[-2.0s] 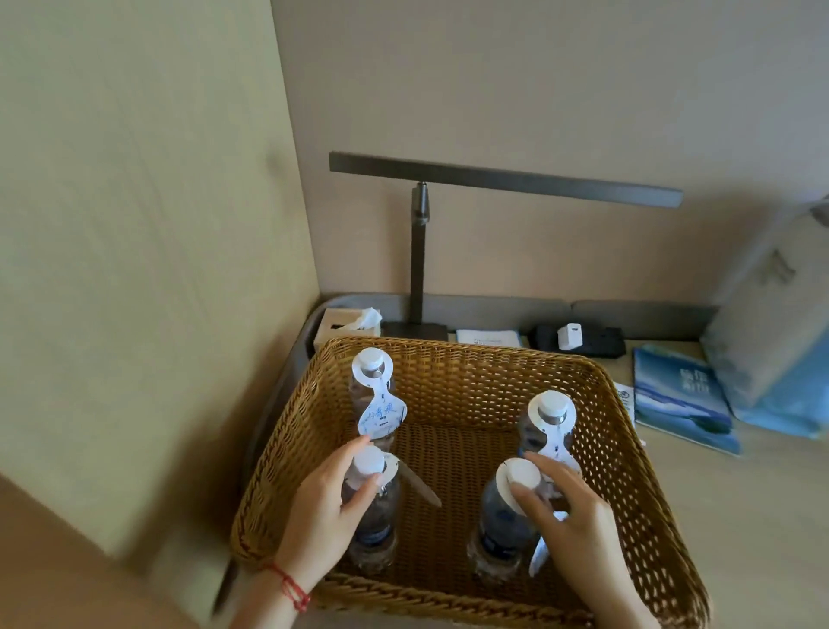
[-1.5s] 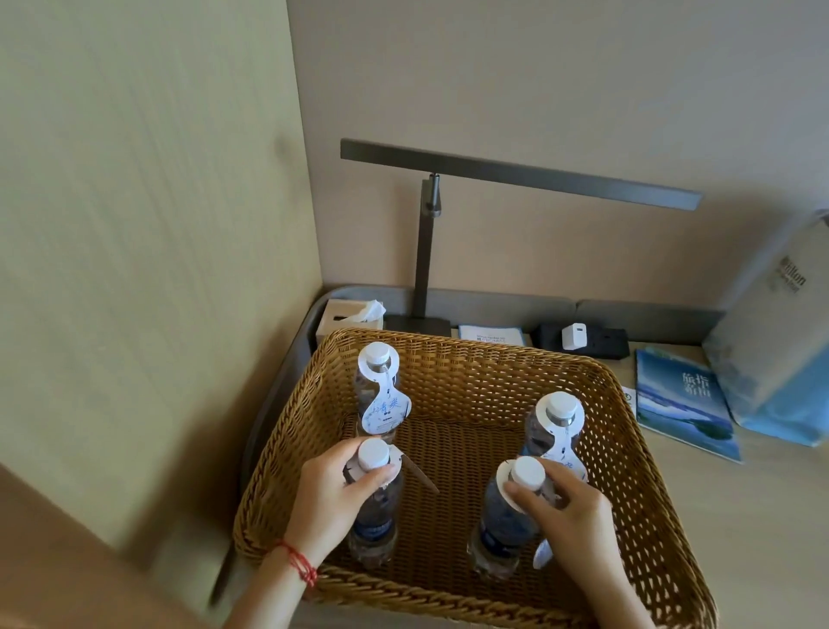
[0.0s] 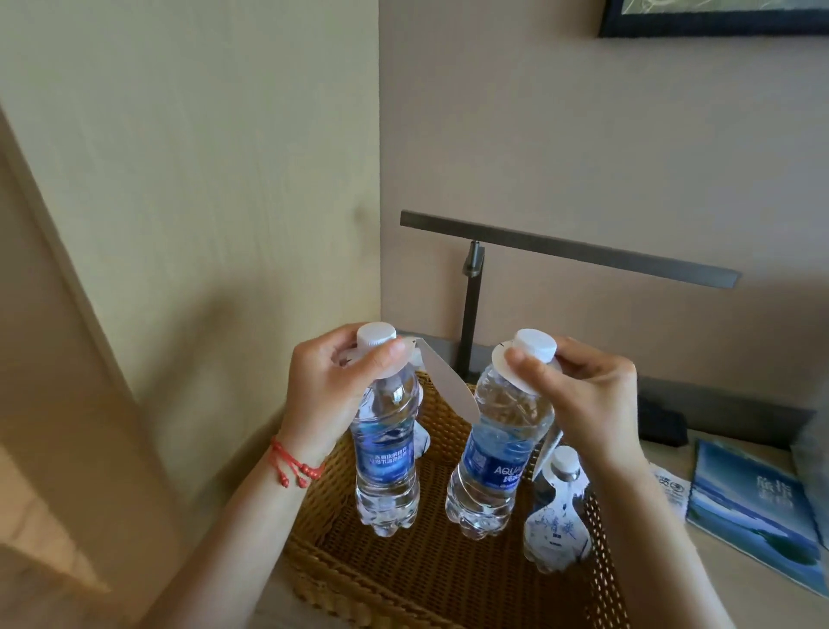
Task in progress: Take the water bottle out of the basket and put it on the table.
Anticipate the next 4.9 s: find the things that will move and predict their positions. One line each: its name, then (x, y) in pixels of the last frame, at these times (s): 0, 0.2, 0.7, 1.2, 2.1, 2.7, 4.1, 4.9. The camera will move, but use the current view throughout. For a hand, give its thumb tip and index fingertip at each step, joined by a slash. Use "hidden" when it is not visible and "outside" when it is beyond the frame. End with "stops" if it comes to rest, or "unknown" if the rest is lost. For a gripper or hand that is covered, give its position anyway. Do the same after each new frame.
clear water bottle with white cap: (385, 434) (421, 457) outside outside outside outside (747, 562) (747, 556)
clear water bottle with white cap: (501, 438) (561, 453) (667, 553) outside outside outside outside outside
white paper bottle neck label: (438, 372) (477, 382) (545, 502) outside outside outside (751, 520) (737, 514)
white paper bottle neck label: (548, 447) (624, 452) (789, 580) hidden hidden outside outside outside
left hand: (400, 341)/(398, 330) (443, 358)/(429, 342) (514, 511)/(484, 487) unknown
right hand: (514, 355)/(512, 341) (571, 368)/(565, 349) (697, 451)/(672, 419) unknown

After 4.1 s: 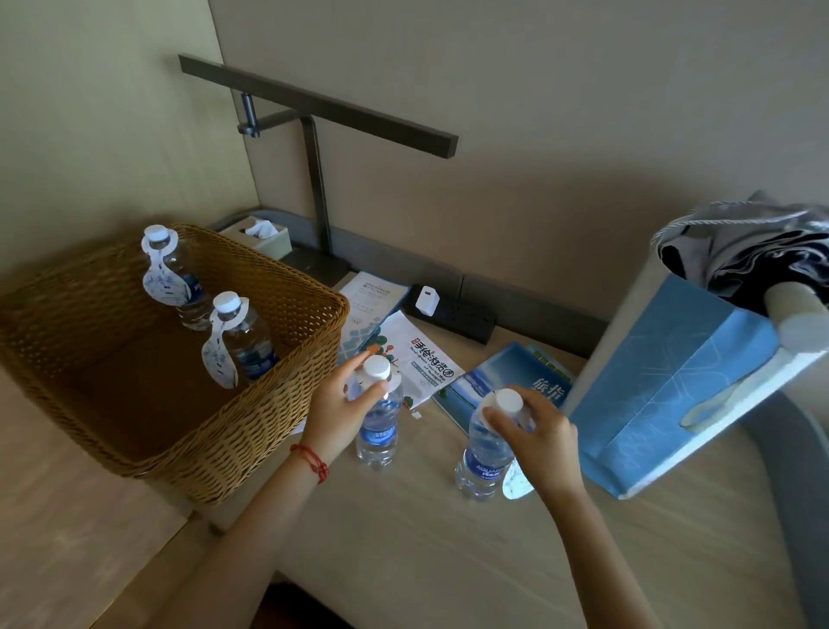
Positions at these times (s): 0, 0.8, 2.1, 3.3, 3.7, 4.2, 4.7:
clear water bottle with white cap: (177, 279) (177, 279) (177, 279) (172, 275) (171, 276) (136, 267) (48, 242)
clear water bottle with white cap: (246, 340) (246, 340) (246, 340) (236, 340) (240, 338) (185, 300) (107, 241)
white paper bottle neck label: (391, 383) (377, 374) stops
white paper bottle neck label: (517, 473) (523, 441) stops
white paper bottle neck label: (163, 276) (163, 276) (163, 276) (141, 273) (142, 272) (98, 257) outside
white paper bottle neck label: (219, 353) (219, 353) (219, 353) (212, 350) (215, 346) (154, 305) (60, 247)
left hand: (388, 383)/(383, 354) (184, 540)/(145, 479) outside (168, 247)/(177, 238) (168, 251)/(174, 240) (124, 228)/(137, 219) (31, 187)/(34, 176)
right hand: (486, 410)/(502, 388) (369, 494)/(383, 434) (90, 350)/(122, 315) (223, 314)/(241, 293) (230, 310)/(241, 293) (167, 261)/(194, 255) (90, 194)/(112, 183)

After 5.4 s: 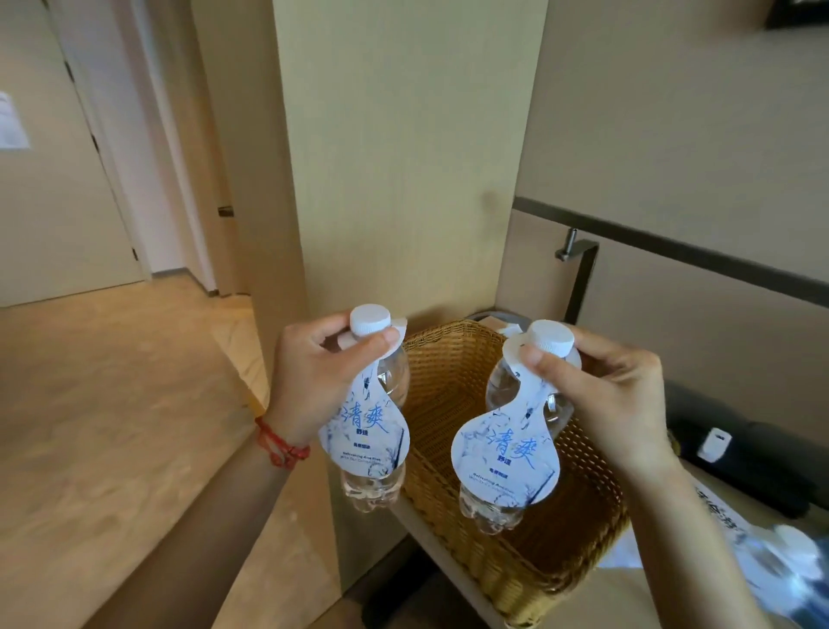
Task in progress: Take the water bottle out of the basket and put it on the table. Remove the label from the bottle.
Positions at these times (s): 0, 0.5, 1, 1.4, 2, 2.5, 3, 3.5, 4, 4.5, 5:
clear water bottle with white cap: (372, 410) outside outside hidden outside outside outside outside stops
clear water bottle with white cap: (521, 423) outside hidden hidden outside outside outside outside outside outside outside
white paper bottle neck label: (365, 423) outside outside hidden outside outside outside outside stops
white paper bottle neck label: (508, 444) outside hidden hidden hidden outside hidden hidden hidden hidden hidden
left hand: (396, 331)/(392, 319) (401, 605)/(399, 554) outside unknown
right hand: (531, 356)/(524, 342) outside unknown

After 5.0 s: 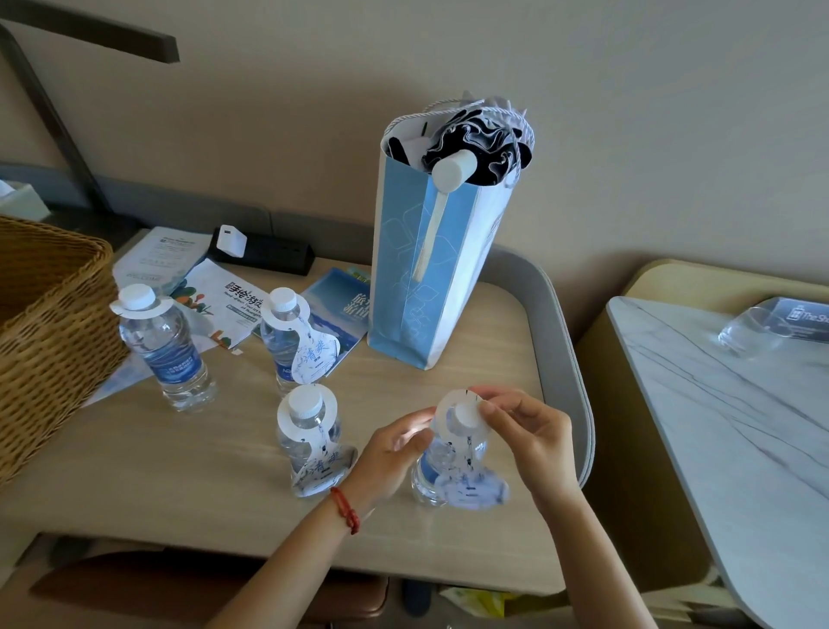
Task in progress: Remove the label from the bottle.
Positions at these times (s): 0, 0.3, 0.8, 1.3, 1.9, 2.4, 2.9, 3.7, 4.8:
white paper bottle neck label: (321, 458) (321, 458) (321, 458) (321, 458) (321, 458) (321, 458) (321, 458) (318, 467) (357, 455)
white paper bottle neck label: (469, 471) (465, 463) (498, 547) (502, 558) stops
left hand: (436, 429)/(446, 411) (434, 428)/(446, 411) (431, 445)/(437, 419) (427, 457)/(430, 429) (396, 478)/(388, 452) (261, 492)/(276, 462) (300, 460)/(299, 396) (311, 458)/(309, 397) (305, 458)/(308, 395)
right hand: (480, 407)/(476, 417) (498, 404)/(491, 415) (512, 477)/(507, 484) (502, 484)/(503, 486) (501, 451)/(500, 447) (387, 474)/(393, 469) (289, 441)/(340, 397) (285, 429)/(323, 380) (346, 435)/(370, 401)

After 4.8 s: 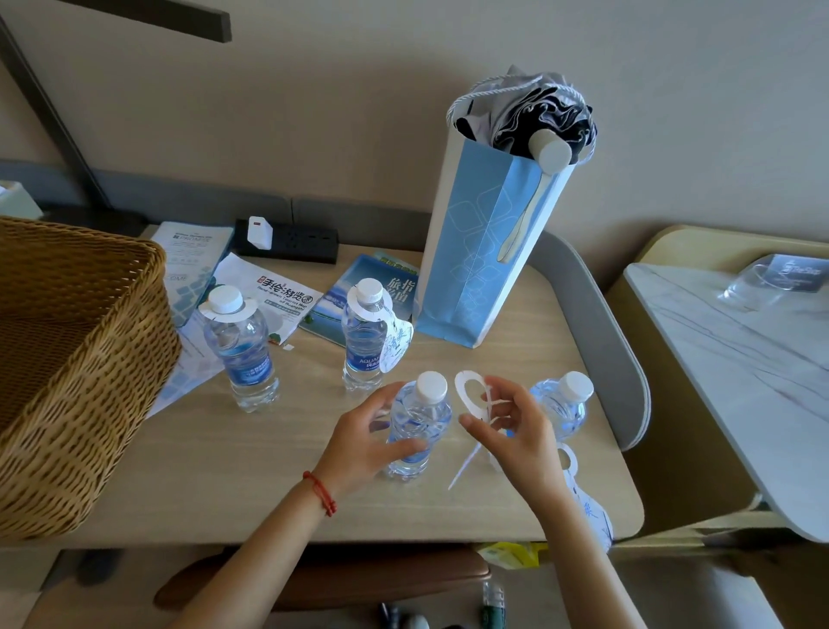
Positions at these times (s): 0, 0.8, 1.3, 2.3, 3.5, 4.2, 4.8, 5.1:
white paper bottle neck label: (394, 336) (394, 336) (394, 336) (391, 344) (389, 314) (445, 379) stops
white paper bottle neck label: (471, 434) (457, 490) (458, 482) stops
left hand: (431, 442)/(415, 383) (428, 444)/(409, 381) (375, 387)/(364, 355) (371, 331)/(356, 298) (371, 333)/(354, 299) (369, 336)/(353, 296) (363, 336)/(344, 304) (335, 360)/(314, 331)
right hand: (462, 416)/(483, 382) (444, 433)/(456, 408) (433, 348)/(448, 322) (357, 323)/(371, 275) (363, 299)/(374, 258) (414, 379)/(421, 353) (407, 341)/(414, 320) (406, 312)/(413, 286)

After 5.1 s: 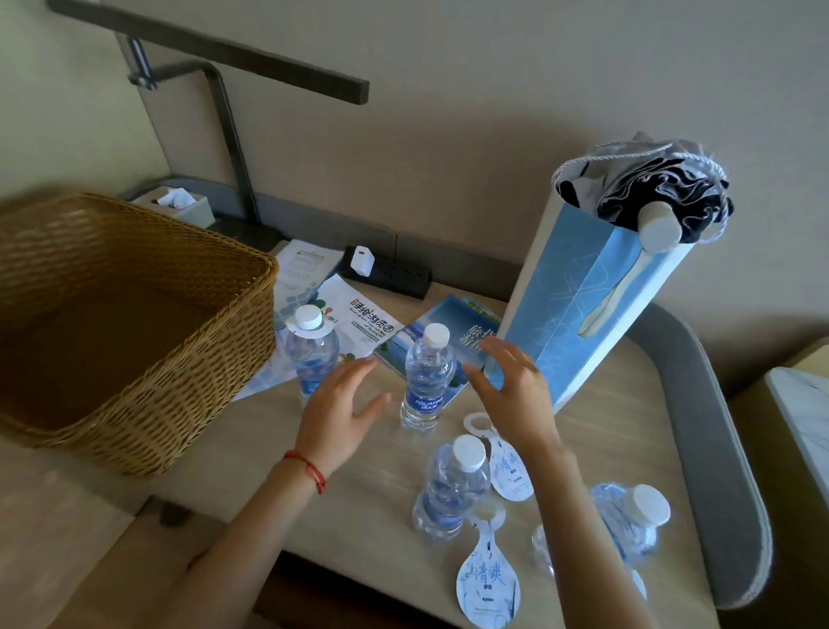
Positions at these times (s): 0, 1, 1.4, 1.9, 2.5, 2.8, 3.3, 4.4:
white paper bottle neck label: (310, 326) (310, 326) (309, 326) (305, 324) (313, 297) (357, 338) (368, 397) (359, 396)
left hand: (386, 395)/(375, 362) (312, 364)/(291, 329) (316, 358)/(301, 324) (316, 359)/(303, 326) (316, 359)/(302, 325) (318, 361)/(303, 326) (318, 365)/(303, 327) (310, 428)/(302, 399)
right hand: (467, 365)/(480, 340) (329, 338)/(345, 323) (332, 322)/(329, 338) (329, 322)/(319, 338) (334, 301)/(324, 317) (371, 344)/(359, 363) (368, 413)/(355, 429) (335, 467)/(349, 447)

